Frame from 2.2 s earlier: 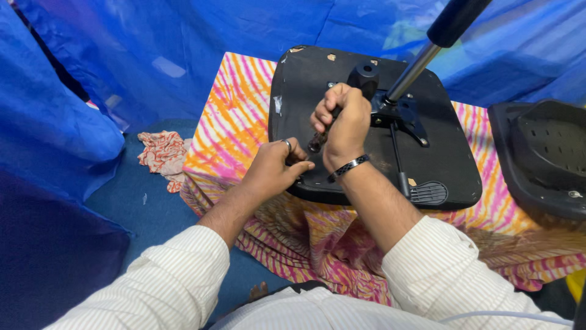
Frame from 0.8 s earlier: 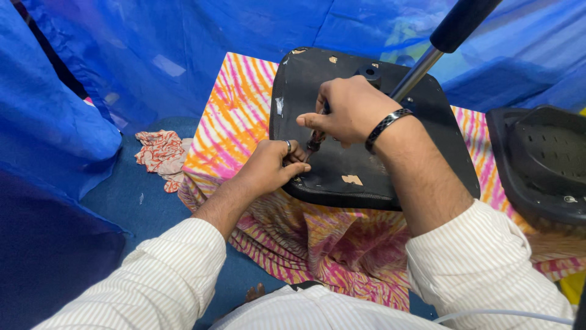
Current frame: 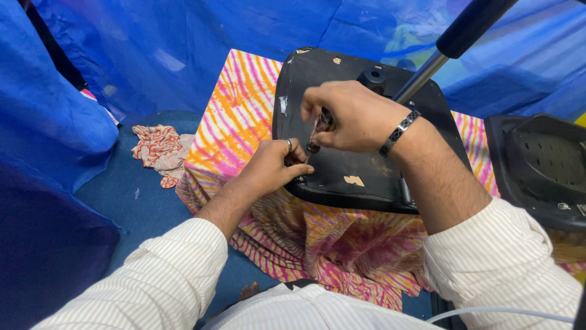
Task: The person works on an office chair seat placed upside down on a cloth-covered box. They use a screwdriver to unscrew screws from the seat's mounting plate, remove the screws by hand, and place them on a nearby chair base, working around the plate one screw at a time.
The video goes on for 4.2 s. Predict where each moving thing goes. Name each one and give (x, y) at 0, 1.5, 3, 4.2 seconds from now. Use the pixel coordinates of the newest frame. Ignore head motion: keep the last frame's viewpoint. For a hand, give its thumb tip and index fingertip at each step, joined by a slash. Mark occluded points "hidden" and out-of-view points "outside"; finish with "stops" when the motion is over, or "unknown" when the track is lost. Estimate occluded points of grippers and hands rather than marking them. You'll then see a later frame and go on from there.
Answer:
dark-handled screwdriver: (319, 135) (307, 126) (315, 138) (320, 139)
left hand: (310, 170)/(300, 162) (310, 153)/(312, 137) (320, 157)/(311, 147) (322, 161)/(308, 148)
right hand: (315, 139)/(309, 117) (310, 124)/(311, 92) (323, 118)/(322, 100) (323, 111)/(328, 93)

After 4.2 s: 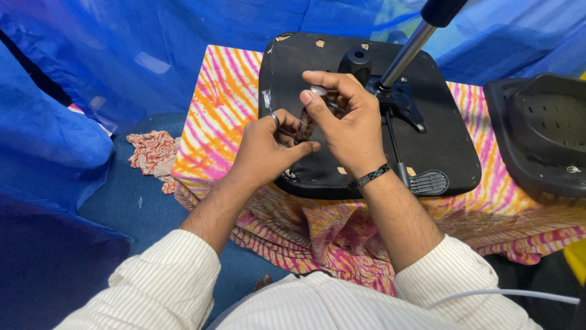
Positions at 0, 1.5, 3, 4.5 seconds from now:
left hand: (312, 147)/(296, 136) (301, 142)/(302, 123) (307, 145)/(288, 124) (300, 160)/(294, 154)
right hand: (305, 96)/(307, 76) (315, 99)/(310, 75) (300, 109)/(307, 91) (303, 98)/(308, 81)

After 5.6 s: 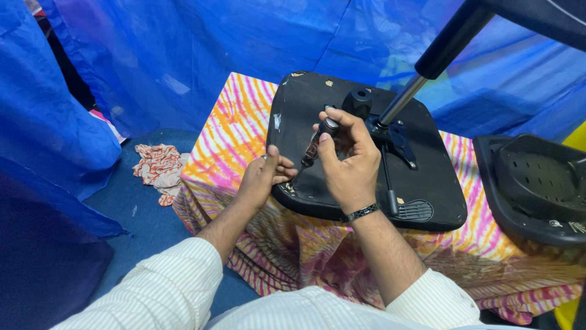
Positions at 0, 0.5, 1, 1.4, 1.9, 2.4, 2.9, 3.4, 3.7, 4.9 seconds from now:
dark-handled screwdriver: (313, 148) (296, 141) (301, 147) (305, 148) (304, 147) (307, 146) (301, 151) (304, 150) (309, 143) (307, 146)
left hand: (272, 147)/(291, 164) (272, 147)/(287, 157) (278, 161)/(280, 148) (279, 190)/(271, 154) (283, 199)/(272, 155) stops
right hand: (322, 136)/(328, 113) (301, 137)/(304, 105) (300, 134)/(310, 116) (301, 138)/(314, 119) (302, 133)/(311, 115) (307, 139)/(315, 114) (299, 139)/(300, 114) (302, 131)/(304, 116) (320, 124)/(316, 109) (312, 123)/(313, 115)

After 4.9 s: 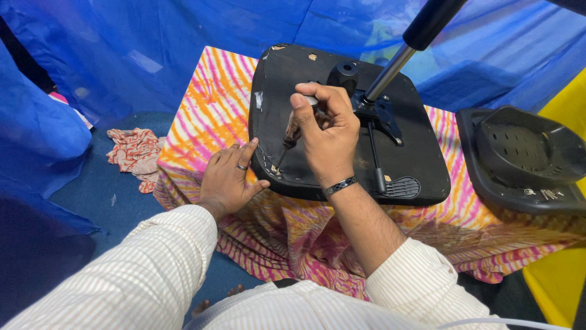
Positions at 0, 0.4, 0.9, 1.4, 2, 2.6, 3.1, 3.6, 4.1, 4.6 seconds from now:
dark-handled screwdriver: (294, 127) (302, 121) (301, 123) (301, 125) (294, 128) (292, 124) (294, 124) (289, 124) (295, 123) (304, 121)
right hand: (298, 101)/(299, 92) (317, 91)/(320, 85) (313, 94)/(313, 82) (310, 104)/(311, 88) (292, 108)/(302, 85) (297, 100)/(308, 91) (302, 99)/(302, 88) (296, 102)/(293, 85) (307, 95)/(304, 81) (329, 92)/(324, 80)

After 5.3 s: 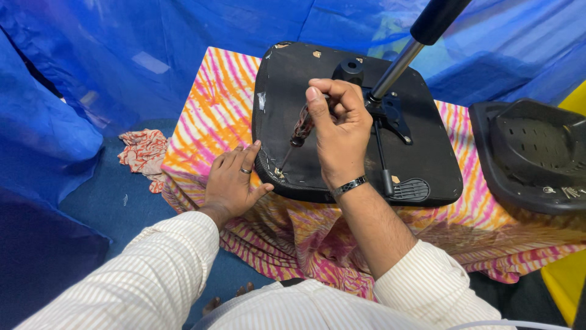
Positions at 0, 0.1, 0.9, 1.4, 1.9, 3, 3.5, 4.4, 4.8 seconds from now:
right hand: (312, 92)/(312, 85) (312, 95)/(310, 85) (305, 97)/(303, 88) (309, 97)/(308, 89) (304, 98)/(304, 80) (306, 100)/(304, 82) (297, 99)/(301, 90) (290, 109)/(308, 95) (300, 112)/(300, 97)

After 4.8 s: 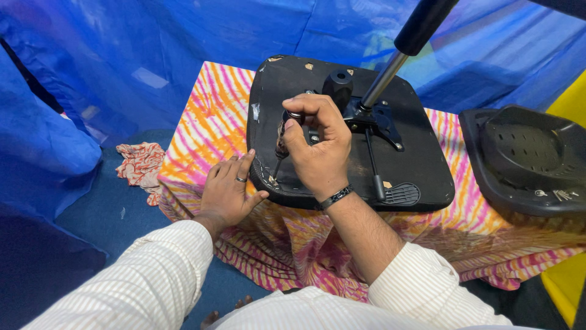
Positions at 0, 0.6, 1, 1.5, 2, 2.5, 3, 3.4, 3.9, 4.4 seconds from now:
dark-handled screwdriver: (284, 138) (279, 138) (276, 142) (280, 136) (284, 131) (284, 135) (283, 135) (287, 133) (273, 127) (281, 129)
left hand: (269, 194)/(249, 150) (269, 195)/(250, 150) (269, 195)/(250, 151) (269, 195)/(250, 151) (269, 195)/(250, 150) (268, 196)/(249, 151) (269, 196)/(250, 150) (274, 180)/(253, 136) (282, 141)/(266, 139) (285, 156)/(290, 142)
right hand: (290, 122)/(289, 107) (286, 123)/(282, 109) (278, 123)/(277, 111) (283, 116)/(277, 103) (291, 112)/(290, 92) (278, 108)/(286, 98) (280, 109)/(292, 98) (291, 103)/(299, 98) (263, 119)/(273, 99) (283, 116)/(283, 95)

